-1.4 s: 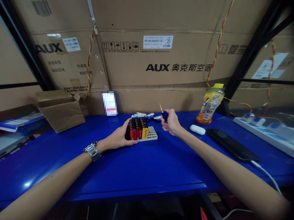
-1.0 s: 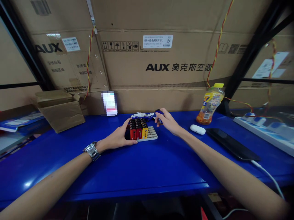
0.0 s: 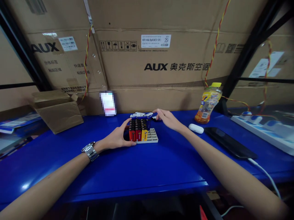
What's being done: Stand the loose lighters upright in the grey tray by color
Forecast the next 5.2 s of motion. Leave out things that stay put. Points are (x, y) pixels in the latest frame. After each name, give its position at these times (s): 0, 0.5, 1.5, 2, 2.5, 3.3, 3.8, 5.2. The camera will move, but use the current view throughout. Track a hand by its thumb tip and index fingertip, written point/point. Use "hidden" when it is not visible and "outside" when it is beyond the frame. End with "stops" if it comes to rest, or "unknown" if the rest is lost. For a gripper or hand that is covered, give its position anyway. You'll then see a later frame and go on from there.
blue lighter: (156, 119) (158, 122) (161, 116) (156, 116) (148, 122) (148, 124) stops
right hand: (157, 113)/(152, 115) (159, 124)/(158, 122) (162, 109)/(161, 119) (153, 114)/(155, 118) (149, 120)/(148, 120) (147, 124)/(148, 117) (153, 117)/(153, 116) (158, 126)/(153, 123)

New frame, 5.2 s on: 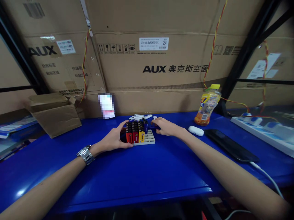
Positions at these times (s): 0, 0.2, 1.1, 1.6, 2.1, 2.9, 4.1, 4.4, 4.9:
grey lighter tray: (139, 138) (139, 139) (140, 137) (139, 138) (139, 137) (138, 138) (129, 147) (128, 147) (131, 136)
blue lighter: (155, 126) (154, 125) (159, 122) (158, 122) (151, 121) (145, 128) (137, 127) stops
blue lighter: hidden hidden hidden hidden hidden hidden (131, 123) (128, 121) (151, 122)
left hand: (132, 146)/(131, 120) (132, 145)/(131, 120) (133, 144)/(132, 122) (133, 144)/(132, 122) (133, 145)/(131, 121) (131, 147)/(132, 121) (118, 156)/(123, 133) (118, 155)/(123, 131) (123, 144)/(122, 122)
right hand: (157, 129)/(152, 126) (157, 127)/(152, 124) (158, 113)/(158, 124) (160, 113)/(159, 124) (148, 120)/(149, 120) (148, 128)/(148, 126) (141, 126)/(143, 124) (128, 122)/(127, 121) (152, 124)/(150, 124)

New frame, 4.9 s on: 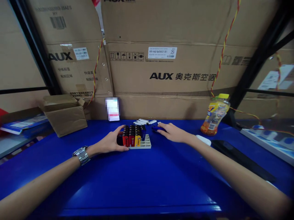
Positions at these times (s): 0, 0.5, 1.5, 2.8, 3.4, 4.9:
blue lighter: (156, 128) (155, 128) (152, 126) (147, 136) stops
left hand: (128, 149)/(128, 126) (132, 145)/(130, 125) stops

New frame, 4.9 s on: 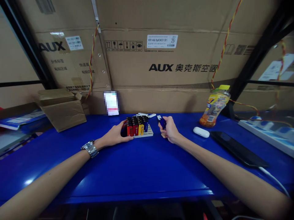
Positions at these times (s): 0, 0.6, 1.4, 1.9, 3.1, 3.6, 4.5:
blue lighter: (163, 123) (149, 129) (146, 130) stops
white lighter: (159, 117) (159, 118) (160, 118) (161, 125) (164, 117) (164, 119) (160, 116)
right hand: (163, 116)/(162, 125) (149, 125)/(148, 123) (159, 116)/(157, 115) (159, 122)/(164, 121) (162, 111)/(163, 113) (163, 110)/(161, 121) (157, 116)/(156, 118)

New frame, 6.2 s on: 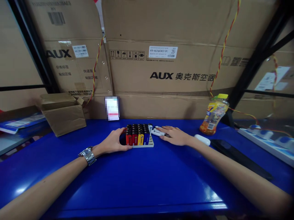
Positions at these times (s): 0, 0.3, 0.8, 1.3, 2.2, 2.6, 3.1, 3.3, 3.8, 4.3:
white lighter: (158, 133) (157, 133) (154, 134) (155, 135) (159, 128) (163, 131) (161, 130) (159, 130) (152, 133) (151, 132)
right hand: (159, 136)/(156, 127) (155, 136)/(155, 131) (154, 136)/(156, 135) (156, 136)/(157, 135) (155, 126)/(158, 129) (161, 122)/(163, 133) (160, 121)/(159, 131) (156, 124)/(158, 129) (152, 130)/(152, 126) (158, 132)/(159, 130)

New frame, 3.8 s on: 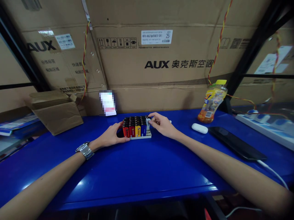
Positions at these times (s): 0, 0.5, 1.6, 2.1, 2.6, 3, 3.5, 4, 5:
white lighter: hidden (158, 122) (158, 119) (161, 123) (159, 123) (150, 126) stops
right hand: (149, 121)/(148, 117) (156, 124)/(157, 121) (152, 118)/(156, 122) (158, 114)/(162, 125) (156, 114)/(155, 120) (150, 122)/(149, 120) (150, 122)/(150, 120) (151, 124)/(149, 119) (157, 123)/(156, 121)

